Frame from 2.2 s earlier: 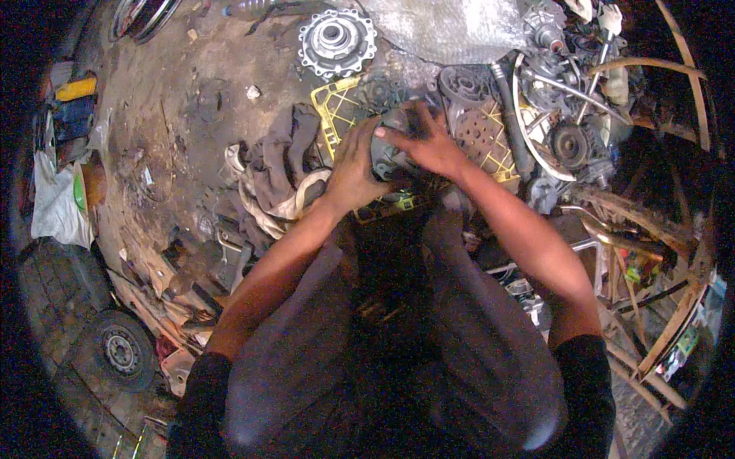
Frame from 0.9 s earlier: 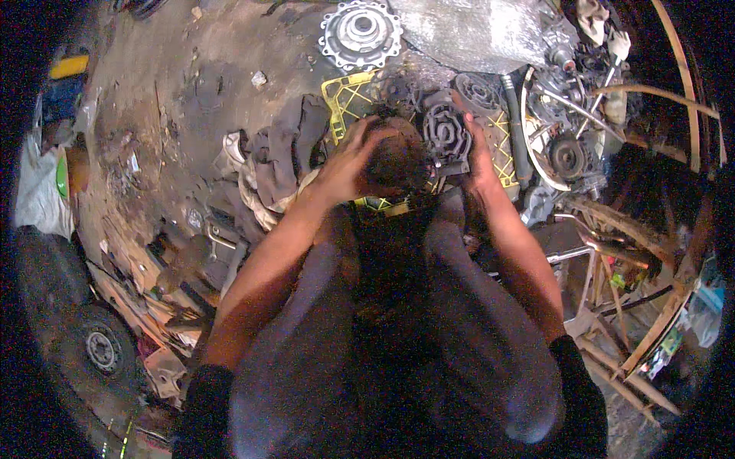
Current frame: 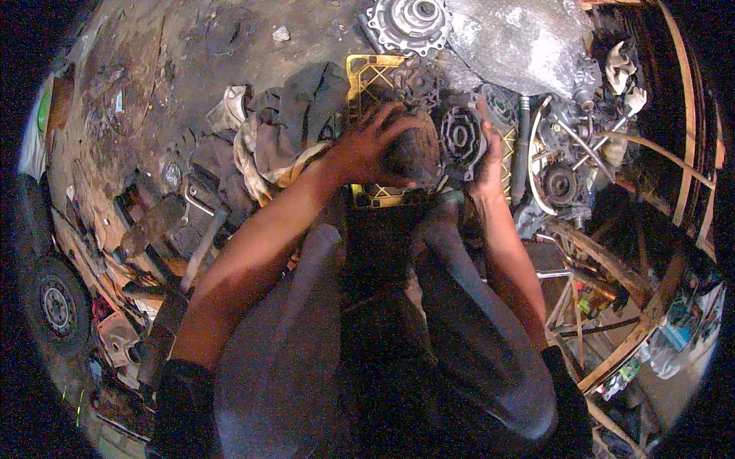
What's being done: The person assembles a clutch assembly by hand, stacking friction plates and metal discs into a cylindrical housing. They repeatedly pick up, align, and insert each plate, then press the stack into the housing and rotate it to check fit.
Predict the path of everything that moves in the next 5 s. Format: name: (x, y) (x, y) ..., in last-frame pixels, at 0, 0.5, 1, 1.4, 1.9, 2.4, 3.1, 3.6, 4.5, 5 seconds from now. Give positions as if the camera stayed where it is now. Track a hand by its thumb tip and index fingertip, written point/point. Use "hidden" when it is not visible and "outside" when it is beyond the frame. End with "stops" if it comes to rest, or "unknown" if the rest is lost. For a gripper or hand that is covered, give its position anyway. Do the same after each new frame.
round ribbed metal end cover: (461, 138) (465, 138) (454, 138) (441, 137) (434, 137) (428, 135) (428, 134) (435, 128) stops
right hand: (491, 122)/(474, 98) (493, 118)/(473, 102) (470, 114)/(465, 94) (439, 123)/(444, 97) (423, 142)/(432, 100) (415, 138)/(430, 98) (433, 127)/(434, 98) (425, 126)/(430, 104) (448, 118)/(445, 111) (422, 151)/(444, 106)

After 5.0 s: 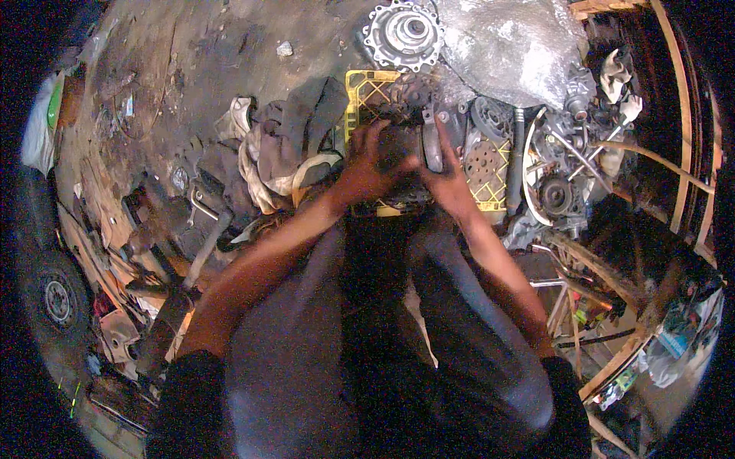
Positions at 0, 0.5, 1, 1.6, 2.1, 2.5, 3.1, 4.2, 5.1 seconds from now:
round ribbed metal end cover: (432, 141) (452, 151) hidden hidden hidden hidden hidden hidden hidden
left hand: (413, 172)/(388, 122) (406, 113)/(395, 121) unknown
right hand: (416, 164)/(437, 120) (422, 174)/(461, 125) unknown

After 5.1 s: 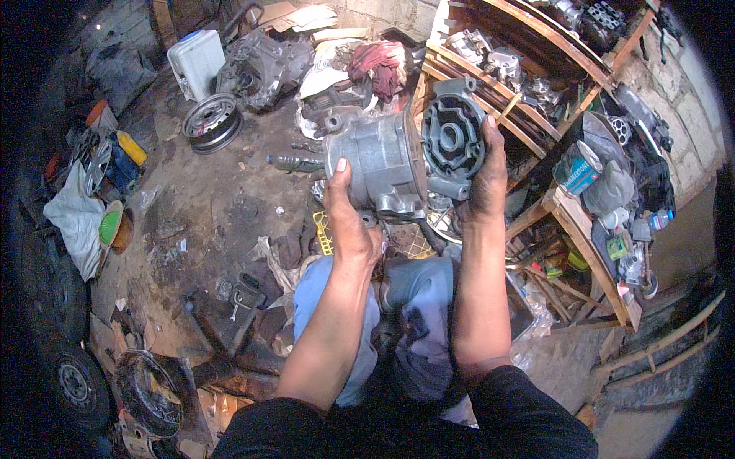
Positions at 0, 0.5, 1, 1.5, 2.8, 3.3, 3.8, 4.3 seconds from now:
cylindrical metal housing with perforated plate: (374, 165) (374, 165) (366, 167) (367, 165) (303, 156) (222, 187) (227, 196) (245, 194)
round ribbed metal end cover: (452, 138) (441, 134) (424, 136) (417, 141) hidden (338, 265) (332, 270) (361, 208)
left hand: (338, 161)/(355, 148) (339, 164)/(352, 150) (328, 162)/(353, 144) (332, 162)/(355, 144) (246, 176)/(287, 147) (182, 214)/(208, 175) (183, 207)/(217, 182) (196, 206)/(232, 178)
right hand: (491, 117)/(459, 108) (454, 120)/(448, 99) (423, 134)/(434, 100) (424, 129)/(428, 105) (427, 116)/(413, 119) (343, 263)/(350, 251) (335, 284)/(337, 253) (383, 206)/(367, 206)

